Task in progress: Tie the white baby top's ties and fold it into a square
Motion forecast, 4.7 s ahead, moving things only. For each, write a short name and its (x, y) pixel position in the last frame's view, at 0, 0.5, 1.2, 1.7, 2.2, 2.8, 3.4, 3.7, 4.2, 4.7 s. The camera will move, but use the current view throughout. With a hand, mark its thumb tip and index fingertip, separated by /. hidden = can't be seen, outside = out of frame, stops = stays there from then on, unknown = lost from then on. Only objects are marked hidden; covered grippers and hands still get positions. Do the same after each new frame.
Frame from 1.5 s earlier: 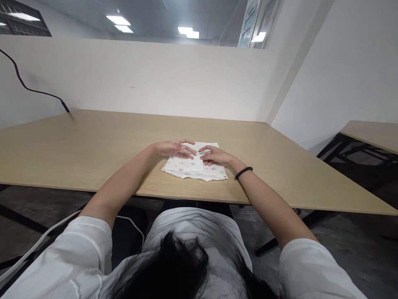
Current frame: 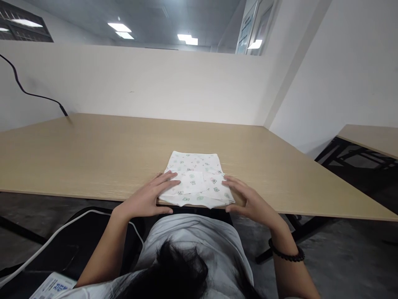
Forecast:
white patterned baby top: (195, 179) (194, 177) (190, 178) (190, 178) (191, 176) (194, 179) (195, 179) (195, 179) (196, 180) (197, 188)
left hand: (172, 211)/(181, 183) (191, 198)/(193, 184) (148, 163)/(153, 160) (150, 167)/(152, 161) (170, 175)/(172, 167) (189, 200)/(192, 185) (181, 203)/(182, 183) (179, 209)/(182, 182) (163, 207)/(170, 188) (165, 198)/(177, 197)
right hand: (226, 205)/(221, 183) (200, 195)/(204, 193) (194, 188)/(191, 189) (197, 174)/(190, 172) (186, 191)/(187, 183) (215, 186)/(222, 174) (211, 189)/(219, 176) (212, 193)/(219, 175) (225, 214)/(219, 185) (234, 201)/(222, 196)

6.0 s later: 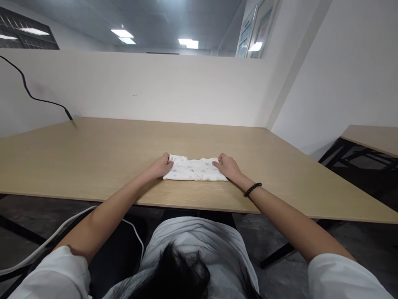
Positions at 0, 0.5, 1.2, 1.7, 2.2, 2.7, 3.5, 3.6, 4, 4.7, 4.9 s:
left hand: (173, 163)/(171, 163) (172, 162)/(171, 159) (172, 161)/(174, 160) (182, 162)/(182, 156) (196, 179)/(193, 167) (186, 180)/(176, 164) (170, 179)/(168, 169) (170, 178)/(168, 169) (170, 178)/(169, 171) (175, 181)/(170, 168) (193, 184)/(187, 163)
right hand: (214, 162)/(218, 163) (215, 164)/(215, 162) (219, 161)/(218, 161) (209, 160)/(210, 151) (191, 171)/(193, 162) (208, 171)/(215, 163) (210, 171)/(217, 163) (210, 171)/(218, 163) (215, 171)/(219, 164) (221, 169)/(218, 167) (205, 174)/(202, 170)

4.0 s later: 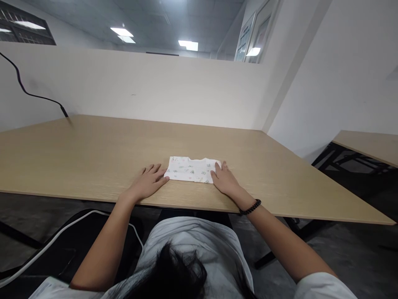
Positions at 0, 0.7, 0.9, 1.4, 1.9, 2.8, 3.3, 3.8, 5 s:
white patterned baby top: (193, 170) (193, 171) (194, 169) (194, 170) (194, 170) (193, 169) (194, 179) (198, 187) (196, 188)
left hand: (168, 178)/(167, 170) (174, 180)/(168, 168) (192, 184)/(186, 163) (201, 187)/(197, 172) (200, 187)/(197, 169) (186, 186)/(180, 168) (186, 201)/(180, 176) (183, 212)/(178, 181) (172, 206)/(170, 184)
right hand: (213, 172)/(217, 165) (219, 170)/(216, 167) (204, 174)/(201, 170) (198, 180)/(195, 172) (197, 180)/(196, 168) (205, 175)/(206, 166) (204, 188)/(208, 174) (208, 213)/(212, 176) (228, 210)/(224, 196)

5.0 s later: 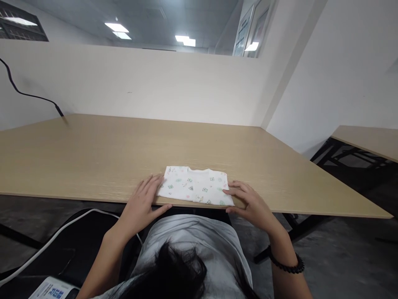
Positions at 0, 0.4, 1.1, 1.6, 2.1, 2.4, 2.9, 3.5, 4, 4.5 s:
white patterned baby top: (195, 186) (199, 202) (193, 277) (190, 286) (194, 284) (201, 265) (202, 268) (212, 268) (209, 265) (210, 257)
left hand: (170, 204)/(168, 182) (162, 208)/(173, 209) (172, 258)/(182, 264) (192, 274)/(194, 274) (194, 276)/(199, 277) (198, 241)/(203, 241) (199, 238)/(200, 239) (199, 278)/(205, 267) (204, 263)/(204, 253) (196, 264)/(193, 252)
right hand: (226, 207)/(223, 193) (235, 217)/(229, 214) (221, 271)/(207, 265) (204, 279)/(201, 284) (202, 269)/(202, 266) (200, 234)/(203, 237) (204, 235)/(205, 238) (215, 219)/(215, 225) (207, 246)/(206, 242) (225, 250)/(220, 245)

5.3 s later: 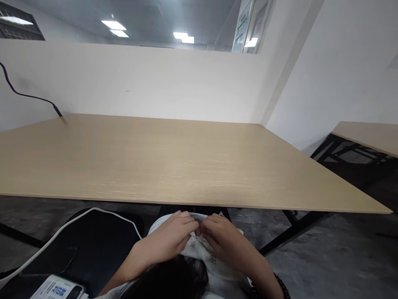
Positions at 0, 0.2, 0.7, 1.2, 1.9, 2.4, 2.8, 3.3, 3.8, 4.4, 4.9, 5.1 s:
white patterned baby top: (205, 253) (206, 254) (209, 258) (210, 259) (212, 258) (214, 261) (214, 261) (213, 257) (205, 241) (204, 245) (204, 260) (204, 251)
left hand: (191, 236)/(198, 240) (195, 248)/(197, 237) (204, 247)/(200, 241) (206, 245)/(205, 247) (207, 244)/(203, 245) (207, 248)/(201, 250) (203, 244)/(202, 246) (201, 273)/(202, 254) (172, 218)/(179, 212) (186, 232)/(183, 236) (180, 259)/(187, 235) (171, 257)/(180, 229)
right hand: (207, 234)/(202, 239) (207, 233)/(201, 236) (208, 233)/(204, 228) (208, 243)/(206, 241) (210, 235)/(209, 233) (212, 242)/(210, 244) (213, 240)/(213, 243) (228, 247)/(231, 250) (230, 215)/(230, 225) (223, 239)/(215, 233) (234, 234)/(232, 233) (236, 230)/(238, 227)

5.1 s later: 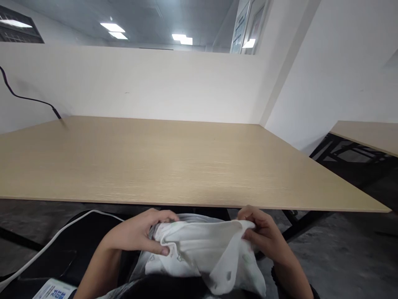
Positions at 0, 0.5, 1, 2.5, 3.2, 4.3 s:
white patterned baby top: (204, 252) (199, 236) (196, 181) (196, 174) stops
left hand: (171, 259)/(179, 230) (152, 229)/(135, 227) (163, 137)/(151, 145) (189, 166)/(189, 165) (192, 163)/(194, 160) (193, 160)/(191, 158)
right hand: (235, 230)/(237, 228) (253, 232)/(249, 220) (229, 141)/(234, 150) (205, 168)/(210, 167) (202, 159)/(200, 159) (195, 158)/(195, 159)

